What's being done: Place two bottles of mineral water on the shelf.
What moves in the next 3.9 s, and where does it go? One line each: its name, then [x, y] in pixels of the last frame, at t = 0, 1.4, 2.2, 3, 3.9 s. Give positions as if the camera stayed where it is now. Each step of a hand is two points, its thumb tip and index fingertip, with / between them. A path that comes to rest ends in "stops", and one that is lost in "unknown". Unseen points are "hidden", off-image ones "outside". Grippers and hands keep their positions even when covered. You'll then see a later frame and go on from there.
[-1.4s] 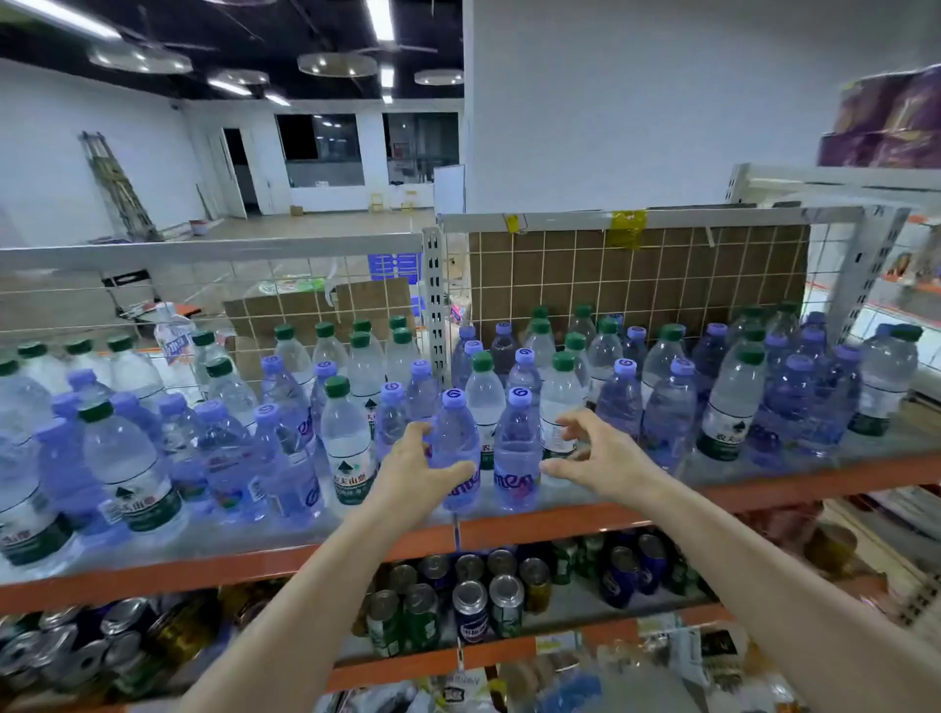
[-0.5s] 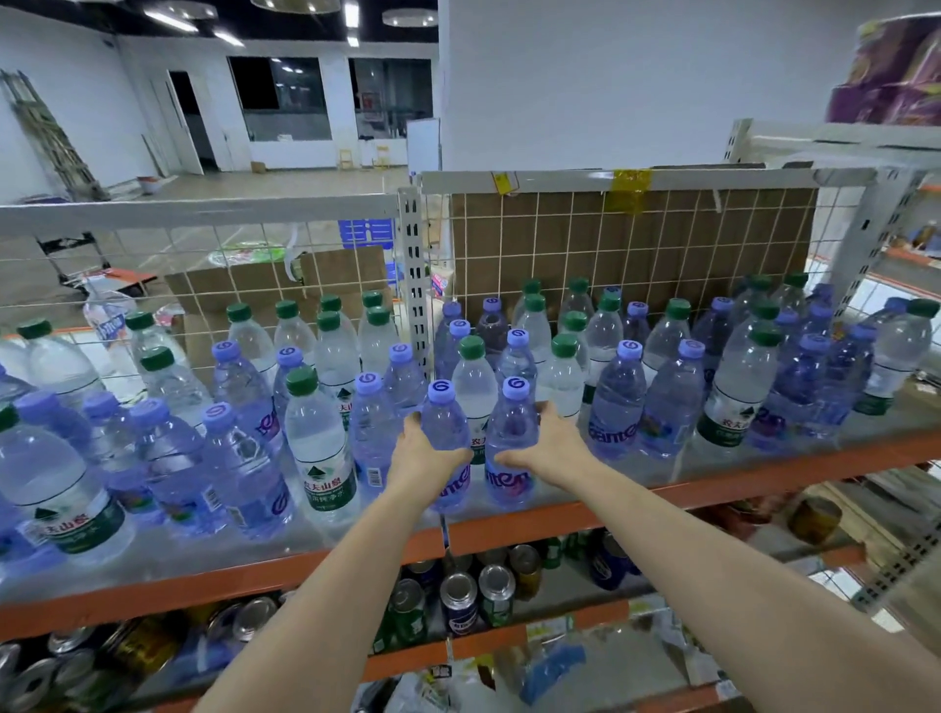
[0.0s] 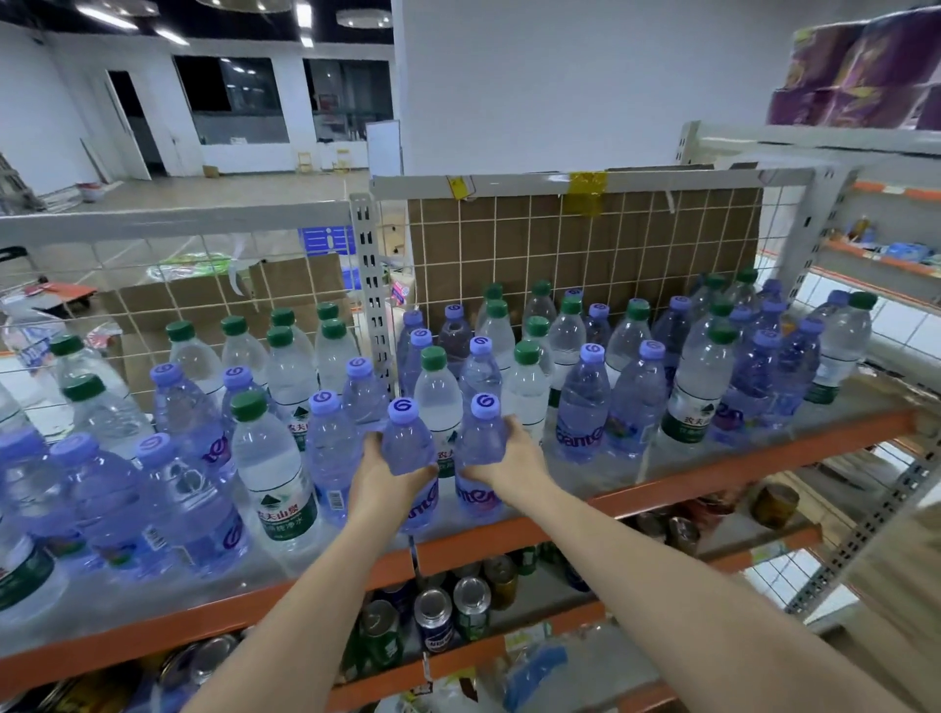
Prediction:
blue-capped water bottle: [410, 463] [680, 412] [735, 417] [824, 395] [784, 391]
blue-capped water bottle: [481, 456] [770, 403] [856, 386] [879, 366] [876, 362]
left hand: [437, 465]/[393, 442] [705, 410]/[652, 397] [758, 414]/[696, 403] [846, 391]/[776, 372] [799, 396]/[748, 376]
right hand: [460, 466]/[492, 432] [756, 402]/[772, 374] [845, 381]/[861, 361] [868, 361]/[889, 346] [769, 374]/[759, 339]

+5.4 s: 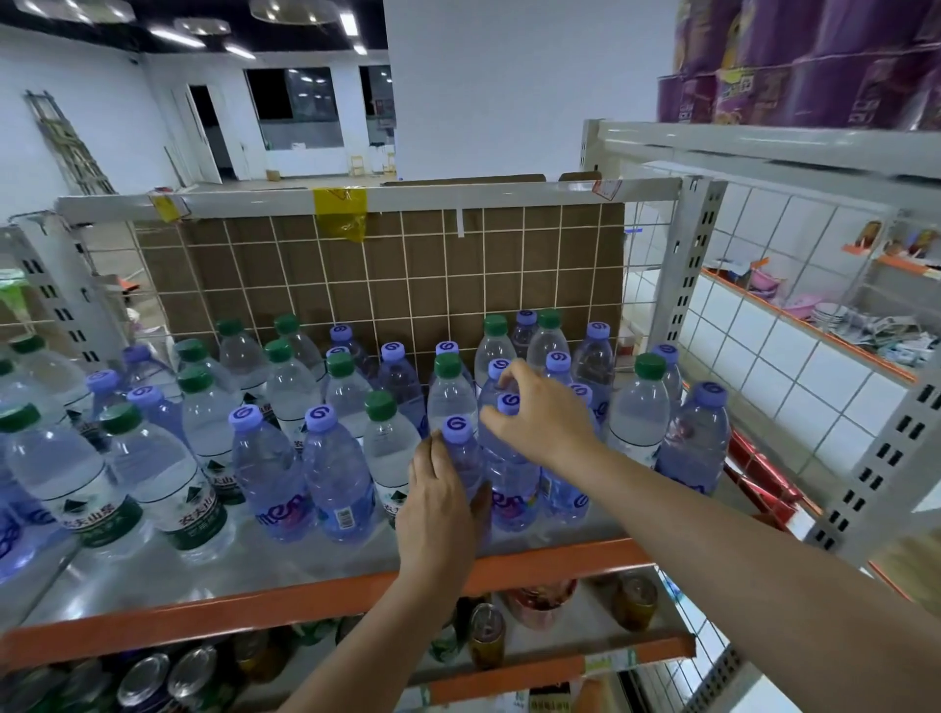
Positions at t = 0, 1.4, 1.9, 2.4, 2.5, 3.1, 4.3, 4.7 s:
blue-capped water bottle: [463, 468] [457, 487] stops
green-capped water bottle: [391, 453] [305, 440] [138, 549] outside outside outside outside outside
green-capped water bottle: [451, 394] [398, 355] [308, 417] [117, 550] [60, 561] outside outside outside
left hand: [489, 478]/[438, 431] [333, 351]/[297, 368] [208, 415]/[149, 438] outside outside outside outside outside
right hand: [484, 402]/[503, 383] [367, 282]/[395, 284] [257, 322]/[296, 329] [29, 467]/[79, 464] outside outside outside outside

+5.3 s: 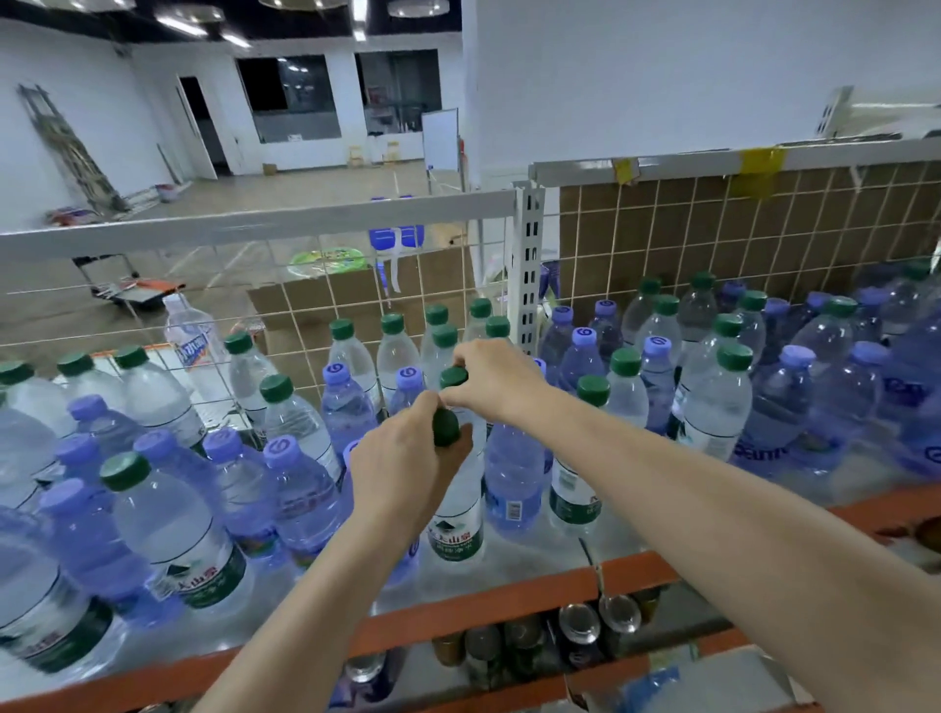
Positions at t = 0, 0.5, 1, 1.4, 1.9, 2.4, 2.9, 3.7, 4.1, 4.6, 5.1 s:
green-capped water bottle: [456, 492] [455, 476] [450, 471] stops
blue-capped water bottle: [533, 465] [533, 465] [381, 521] [389, 526] [553, 544] [821, 492] [845, 450] [846, 437] [843, 439] [837, 438] [845, 438]
blue-capped water bottle: [515, 470] [515, 470] [513, 471] [506, 471] [618, 481] [897, 460] outside [907, 399] [908, 407] stops
blue-capped water bottle: [838, 412] [838, 412] [838, 412] [838, 412] [838, 412] [838, 412] [838, 412] [838, 412] [856, 406] [867, 404] [875, 399]
left hand: [463, 417]/[435, 421] [468, 415]/[431, 403] [409, 464]/[371, 462] [396, 452]/[373, 463] [600, 450]/[567, 455] [858, 411]/[837, 417] [893, 384]/[880, 389] [893, 382]/[884, 380] [884, 381]/[881, 379] [883, 386]/[882, 378] [895, 381]/[861, 365]
right hand: [438, 389]/[461, 377] [438, 389]/[456, 356] [491, 433]/[521, 409] [496, 416]/[512, 408] [592, 397]/[631, 399] [887, 390]/[923, 385] [940, 352]/outside [891, 338]/[912, 341] [859, 373]/[877, 352] [859, 369]/[854, 353] [824, 306]/[848, 289]

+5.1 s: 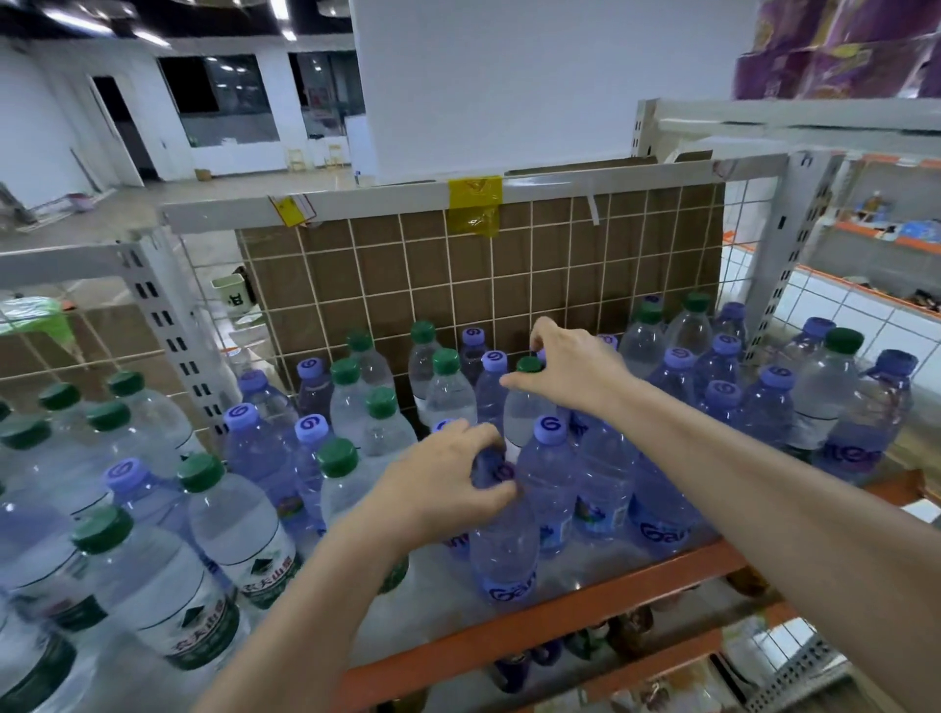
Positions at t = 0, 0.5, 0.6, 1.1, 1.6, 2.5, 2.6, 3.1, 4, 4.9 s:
green-capped water bottle: [387, 437] [397, 469] [397, 468] [345, 362] [68, 365] outside outside outside outside outside
green-capped water bottle: [526, 409] [522, 413] [524, 406] [501, 320] [375, 346] outside outside outside [33, 621] [33, 621]
left hand: [522, 479]/[509, 453] [404, 404]/[380, 388] [398, 402]/[379, 391] [342, 266]/[313, 276] [33, 158]/outside outside outside outside outside outside
right hand: [502, 371]/[540, 347] [507, 384]/[529, 377] [510, 371]/[530, 366] [489, 226]/[515, 224] [320, 175]/[381, 194] outside outside outside outside outside

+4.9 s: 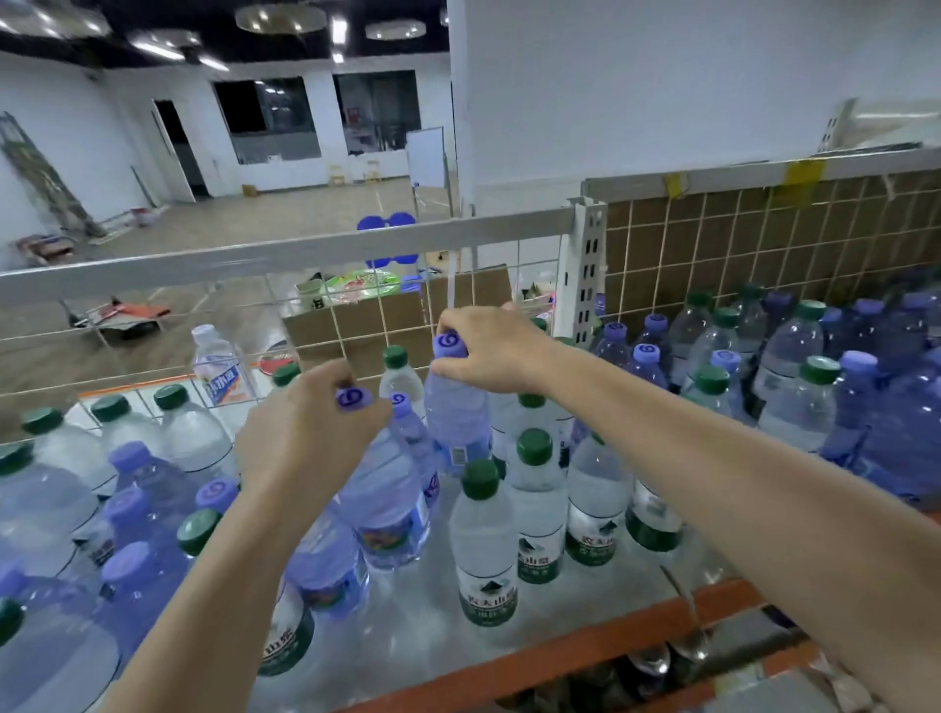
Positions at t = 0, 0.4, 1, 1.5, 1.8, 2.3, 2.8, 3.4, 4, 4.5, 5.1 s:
blue-capped water bottle: [376, 482] [520, 413] [839, 260] outside outside outside outside [936, 345] [938, 342] hidden hidden
blue-capped water bottle: [457, 404] [532, 299] outside outside outside outside outside outside hidden hidden hidden
green-capped water bottle: hidden hidden hidden hidden hidden hidden outside outside outside [829, 341] [801, 333]
right hand: [428, 354]/[448, 343] [510, 201]/[541, 198] outside outside outside outside outside outside [889, 290]/[896, 290] [807, 325]/[787, 309] [790, 314]/[805, 303]

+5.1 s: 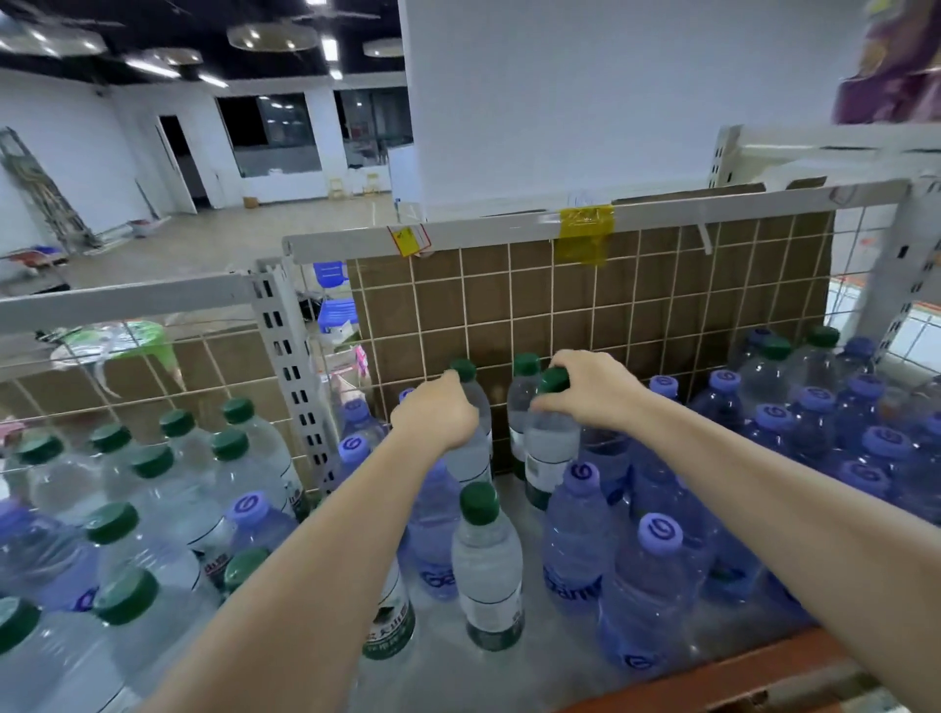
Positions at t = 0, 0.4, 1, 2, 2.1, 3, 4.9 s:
green-capped water bottle: [465, 448] [426, 382] outside outside outside outside hidden
green-capped water bottle: [551, 438] [526, 360] [356, 317] outside outside outside hidden
left hand: [469, 404]/[453, 389] [439, 283]/[415, 286] [4, 98]/outside outside outside outside unknown
right hand: [528, 402]/[548, 388] [508, 259]/[536, 251] [336, 138]/[381, 143] outside outside [22, 535]/[61, 514] [26, 148]/[91, 158]

